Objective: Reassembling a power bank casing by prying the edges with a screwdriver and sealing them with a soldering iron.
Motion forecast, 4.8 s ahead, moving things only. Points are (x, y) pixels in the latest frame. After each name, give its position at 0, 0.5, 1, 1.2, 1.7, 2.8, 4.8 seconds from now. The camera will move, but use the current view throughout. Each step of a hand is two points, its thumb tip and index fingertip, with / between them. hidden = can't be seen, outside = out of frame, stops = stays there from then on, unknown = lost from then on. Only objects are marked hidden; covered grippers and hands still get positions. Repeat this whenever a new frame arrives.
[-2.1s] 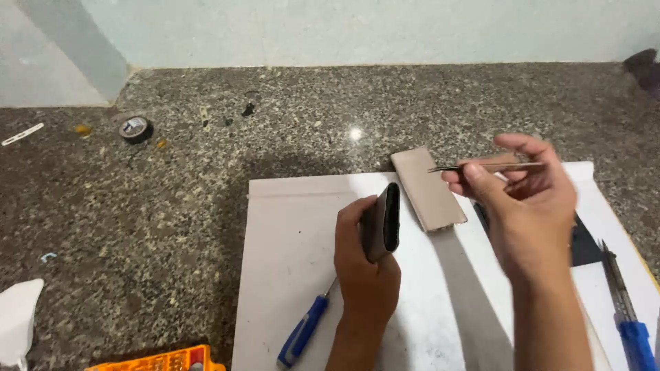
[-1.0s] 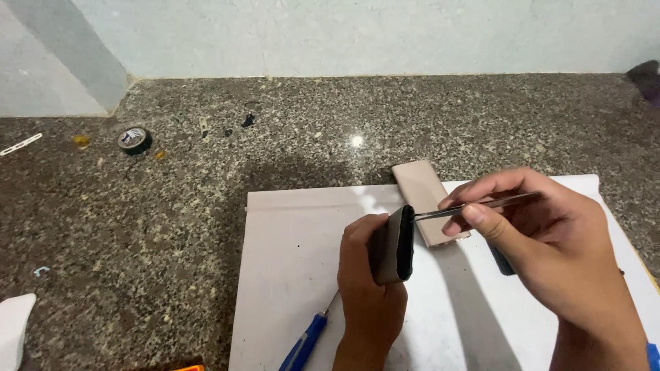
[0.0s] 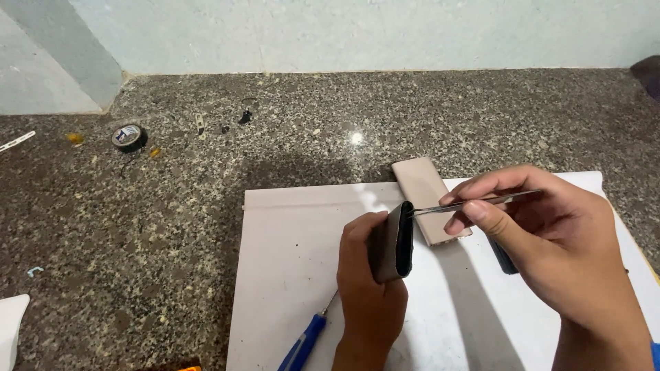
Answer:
silver-gray power bank: (392, 242) (394, 243) (370, 239) (346, 245) (352, 242) (387, 215) (384, 244)
metal tweezers: (477, 202) (480, 202) (494, 195) (469, 207) (400, 272) (400, 272) hidden
left hand: (379, 271)/(384, 218) (377, 267)/(385, 218) (384, 240)/(369, 214) (328, 233)/(354, 212) (299, 233)/(350, 212) (379, 229)/(312, 214) (395, 247)/(380, 213)
right hand: (465, 204)/(461, 197) (463, 204)/(464, 196) (483, 194)/(486, 185) (447, 216)/(441, 207) (423, 281)/(404, 247) (422, 224)/(426, 203) unknown

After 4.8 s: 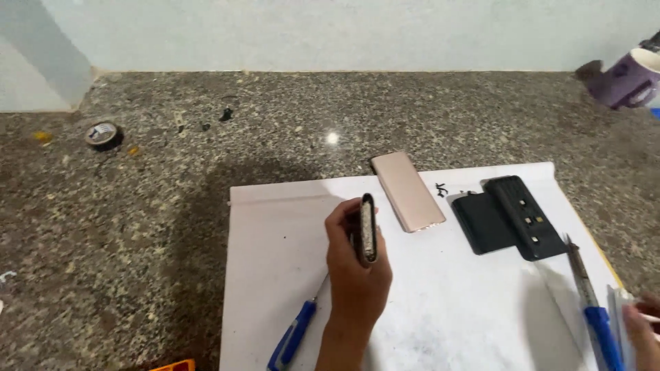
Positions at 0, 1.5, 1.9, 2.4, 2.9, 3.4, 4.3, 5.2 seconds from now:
silver-gray power bank: (365, 231) (378, 246) (386, 245) (389, 244) (394, 244) (386, 243) (393, 246) (396, 247)
blue-handled screwdriver: (304, 313) (520, 178) (501, 176) (499, 176) (489, 183) (492, 172) (486, 185) (482, 205)
left hand: (375, 233)/(360, 202) (379, 253)/(380, 211) (385, 250)/(386, 209) (389, 257)/(389, 209) (389, 263)/(388, 211) (385, 256)/(385, 207) (389, 262)/(391, 211) (389, 267)/(394, 210)

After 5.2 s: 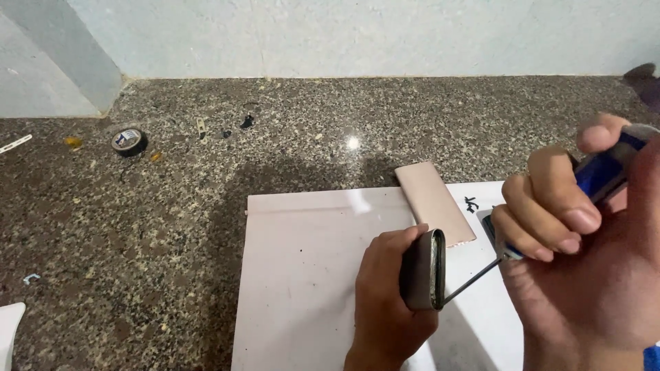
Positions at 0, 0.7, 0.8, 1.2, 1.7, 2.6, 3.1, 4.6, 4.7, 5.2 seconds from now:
silver-gray power bank: (423, 270) (416, 267) (416, 267) (413, 266) (391, 259) (415, 271) (424, 273) (435, 284) (429, 283) (402, 270)
blue-handled screwdriver: (531, 234) (538, 269) (537, 267) (536, 267) (511, 248) (532, 259) (543, 266) (541, 285) (535, 285) (522, 265)
left hand: (415, 291)/(421, 230) (411, 278)/(419, 228) (412, 274)/(417, 228) (410, 274)/(417, 228) (404, 251)/(402, 226) (418, 272)/(422, 228) (419, 283)/(426, 231) (431, 291)/(432, 236) (431, 285)/(425, 232) (402, 265)/(398, 224)
right hand: (646, 143)/(599, 147) (654, 204)/(649, 241) (653, 198)/(652, 244) (650, 187)/(646, 254) (636, 207)/(618, 244) (647, 154)/(620, 222) (639, 180)/(640, 229) (629, 200)/(611, 247) (607, 188)/(601, 246) (627, 174)/(611, 239)

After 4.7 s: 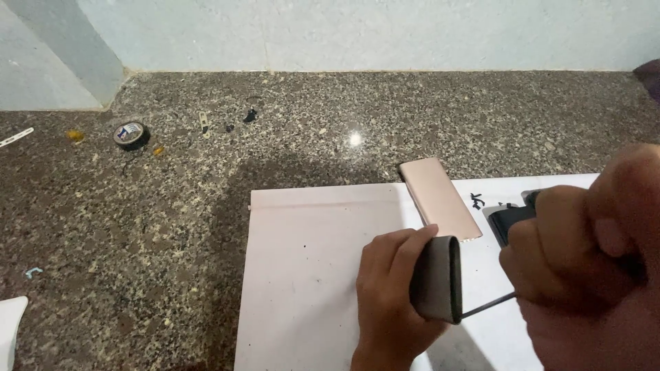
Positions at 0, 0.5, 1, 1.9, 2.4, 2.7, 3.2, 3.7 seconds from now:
silver-gray power bank: (436, 279) (409, 266) (409, 261) (401, 256) (399, 254) (399, 253) (397, 252) (375, 254)
blue-handled screwdriver: (552, 282) (537, 262) (539, 261) (533, 254) (532, 254) (532, 252) (530, 249) (499, 238)
left hand: (437, 282)/(432, 228) (408, 261)/(405, 220) (408, 263)/(405, 218) (401, 256)/(402, 215) (400, 253)/(399, 213) (398, 255)/(399, 214) (399, 249)/(395, 213) (388, 237)/(379, 219)
right hand: (632, 182)/(622, 243) (652, 168)/(634, 235) (654, 190)/(643, 242) (648, 189)/(635, 228) (647, 198)/(636, 232) (645, 200)/(634, 233) (653, 197)/(631, 235) (627, 169)/(586, 230)

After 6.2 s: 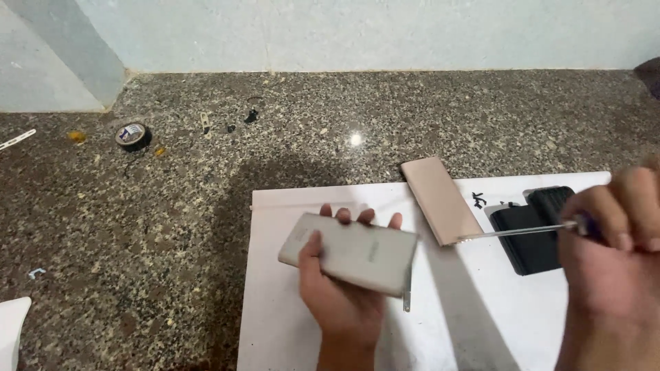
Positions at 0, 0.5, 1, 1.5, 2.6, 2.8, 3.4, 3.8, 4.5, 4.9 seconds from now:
silver-gray power bank: (349, 254) (360, 243) (364, 245) (360, 243) (359, 249) (360, 250) (354, 246) (352, 225) (360, 216) (369, 216)
blue-handled screwdriver: (592, 225) (545, 226) (540, 221) (534, 218) (510, 218) (510, 219) (506, 215) (483, 211) (488, 203) (485, 204)
left hand: (318, 235)/(328, 211) (295, 235)/(351, 221) (301, 233)/(351, 221) (302, 232)/(344, 220) (303, 245)/(340, 223) (301, 245)/(344, 224) (294, 241)/(350, 231) (340, 219)/(351, 215) (400, 234)/(431, 261) (399, 239)/(355, 188)
right hand: outside (655, 196)/(643, 249) (655, 192)/(646, 228) (637, 165)/(629, 208) (620, 146)/(588, 208) (609, 140)/(588, 208) (561, 152)/(525, 164) (544, 150)/(505, 181) (613, 133)/(538, 197) (608, 127)/(540, 193)

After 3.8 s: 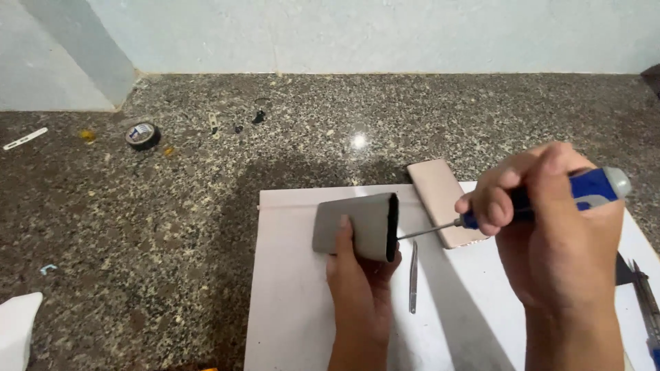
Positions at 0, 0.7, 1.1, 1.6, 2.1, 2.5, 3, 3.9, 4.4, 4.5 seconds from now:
silver-gray power bank: (356, 227) (363, 217) (374, 218) (402, 248) (407, 258) (414, 246) (412, 242) stops
blue-handled screwdriver: (489, 214) (494, 206) (491, 208) (537, 226) (556, 254) (550, 235) (550, 229) (543, 226) stops
left hand: (343, 220)/(354, 216) (404, 236)/(434, 263) (403, 241)/(360, 190) (413, 252)/(405, 214) (428, 259)/(397, 207) (426, 256)/(409, 210) (422, 253)/(408, 208) (423, 247)/(409, 207) stops
right hand: (551, 154)/(511, 184) (619, 139)/(543, 201) (614, 132)/(546, 197) outside/(603, 219) outside outside/(640, 240) outside/(639, 229) outside/(632, 226) stops

